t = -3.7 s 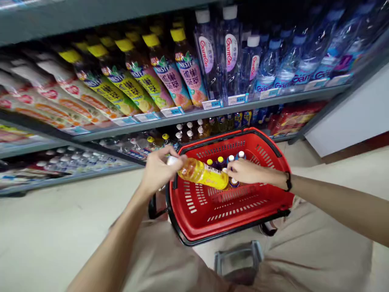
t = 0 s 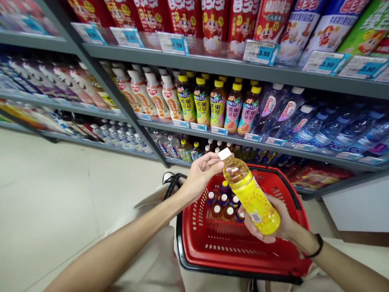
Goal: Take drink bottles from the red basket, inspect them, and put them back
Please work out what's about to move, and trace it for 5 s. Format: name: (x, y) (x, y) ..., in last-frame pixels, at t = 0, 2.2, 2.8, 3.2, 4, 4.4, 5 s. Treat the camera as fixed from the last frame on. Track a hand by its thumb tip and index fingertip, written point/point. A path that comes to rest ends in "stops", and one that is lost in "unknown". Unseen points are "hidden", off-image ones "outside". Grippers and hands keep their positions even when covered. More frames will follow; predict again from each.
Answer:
yellow-label tea bottle with white cap: (250, 195) (231, 192) (245, 176) (246, 178) (251, 182) (253, 194) (227, 185)
left hand: (226, 164)/(224, 160) (217, 164)/(220, 164) (221, 162)/(221, 164) (225, 163)/(224, 163) (236, 179)/(231, 190) (248, 194)/(243, 196) (227, 159)/(220, 164)

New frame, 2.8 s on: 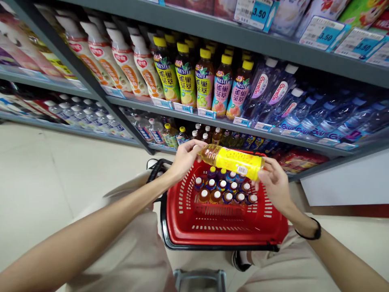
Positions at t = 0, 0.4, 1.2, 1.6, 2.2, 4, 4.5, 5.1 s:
yellow-label tea bottle with white cap: (232, 161) (233, 163) (238, 167) (239, 179) (214, 171) (195, 208) stops
left hand: (207, 145)/(207, 148) (211, 147)/(210, 147) (222, 163)/(217, 174) (234, 178)/(229, 180) (213, 143)/(206, 148) unknown
right hand: (256, 173)/(259, 161) (262, 160)/(247, 171) (272, 164)/(267, 200) (256, 198)/(253, 229) (244, 171)/(225, 194) (243, 205)/(241, 206) unknown

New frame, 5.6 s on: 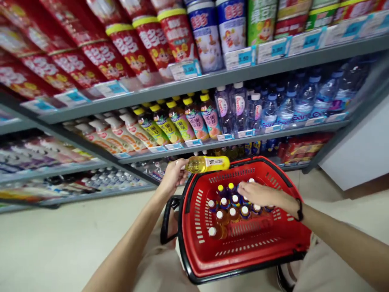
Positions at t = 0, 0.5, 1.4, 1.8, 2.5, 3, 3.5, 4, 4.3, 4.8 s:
yellow-label tea bottle with white cap: (207, 164) (201, 199) (208, 195) (207, 196) (210, 181) (207, 185) (208, 189) (207, 187) (212, 185) (212, 185)
left hand: (189, 160)/(186, 166) (182, 169)/(177, 179) (194, 176)/(191, 171) (186, 167)/(187, 173) (180, 160)/(185, 167) (178, 163)/(182, 170) (181, 162)/(179, 175) (181, 162)/(178, 175) (183, 162)/(180, 175) (186, 162)/(184, 176)
right hand: (241, 190)/(239, 195) (220, 199)/(211, 219) (222, 210)/(219, 200) (224, 207)/(217, 202) (231, 204)/(232, 177) (228, 208)/(231, 181) (227, 213)/(229, 187) (231, 189)/(227, 202) (237, 179)/(228, 202) (234, 183)/(226, 192)

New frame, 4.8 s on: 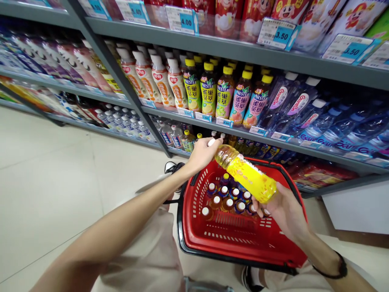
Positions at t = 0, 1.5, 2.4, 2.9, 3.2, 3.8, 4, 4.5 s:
yellow-label tea bottle with white cap: (244, 173) (252, 202) (238, 211) (258, 194) (252, 173) (246, 178) (248, 185) (252, 195)
left hand: (223, 139)/(215, 152) (241, 178)/(241, 189) (241, 179)/(242, 186) unknown
right hand: (275, 182)/(257, 186) (252, 226)/(265, 193) (235, 234)/(240, 201) (250, 210)/(267, 187) (267, 189)/(273, 179) (260, 187)/(245, 191) (259, 190)/(242, 194) (248, 184)/(237, 195)

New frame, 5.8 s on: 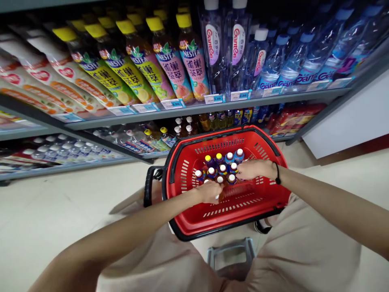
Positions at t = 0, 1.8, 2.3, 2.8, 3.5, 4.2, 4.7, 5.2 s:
green-label tea bottle with white cap: hidden hidden (165, 130) (206, 150) (200, 157) (196, 170) (195, 171) (200, 153)
right hand: (237, 178)/(243, 178) (240, 173)/(240, 170) (235, 166)/(236, 168) (223, 147)/(214, 162) (212, 176)/(208, 162) (208, 183)/(204, 179) (209, 188)/(201, 185) (217, 176)/(218, 154)

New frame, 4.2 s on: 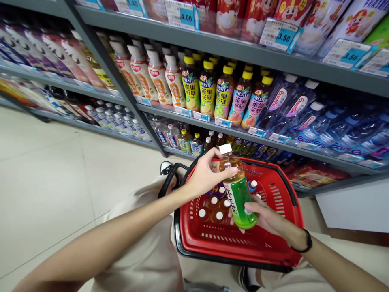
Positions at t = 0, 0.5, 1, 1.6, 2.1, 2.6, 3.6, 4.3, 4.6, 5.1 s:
green-label tea bottle with white cap: (238, 189) (237, 189) (242, 175) (246, 171) (250, 171) (241, 172) (236, 174) (238, 179) (240, 179) (239, 176)
left hand: (238, 171)/(222, 161) (236, 166)/(221, 161) (229, 155)/(226, 157) (226, 153)/(226, 153) (227, 152)/(227, 153) (223, 149)/(225, 152) (217, 145)/(220, 148) (227, 160)/(232, 149) (231, 167)/(236, 155) (228, 160)/(229, 151)
right hand: (244, 205)/(232, 198) (245, 210)/(231, 204) (247, 201)/(251, 181) (254, 190)/(266, 173) (263, 190)/(277, 174) (257, 183)/(251, 185) (254, 193)/(249, 194) (254, 185)/(244, 189) (256, 185)/(250, 184) (256, 187)/(255, 178)

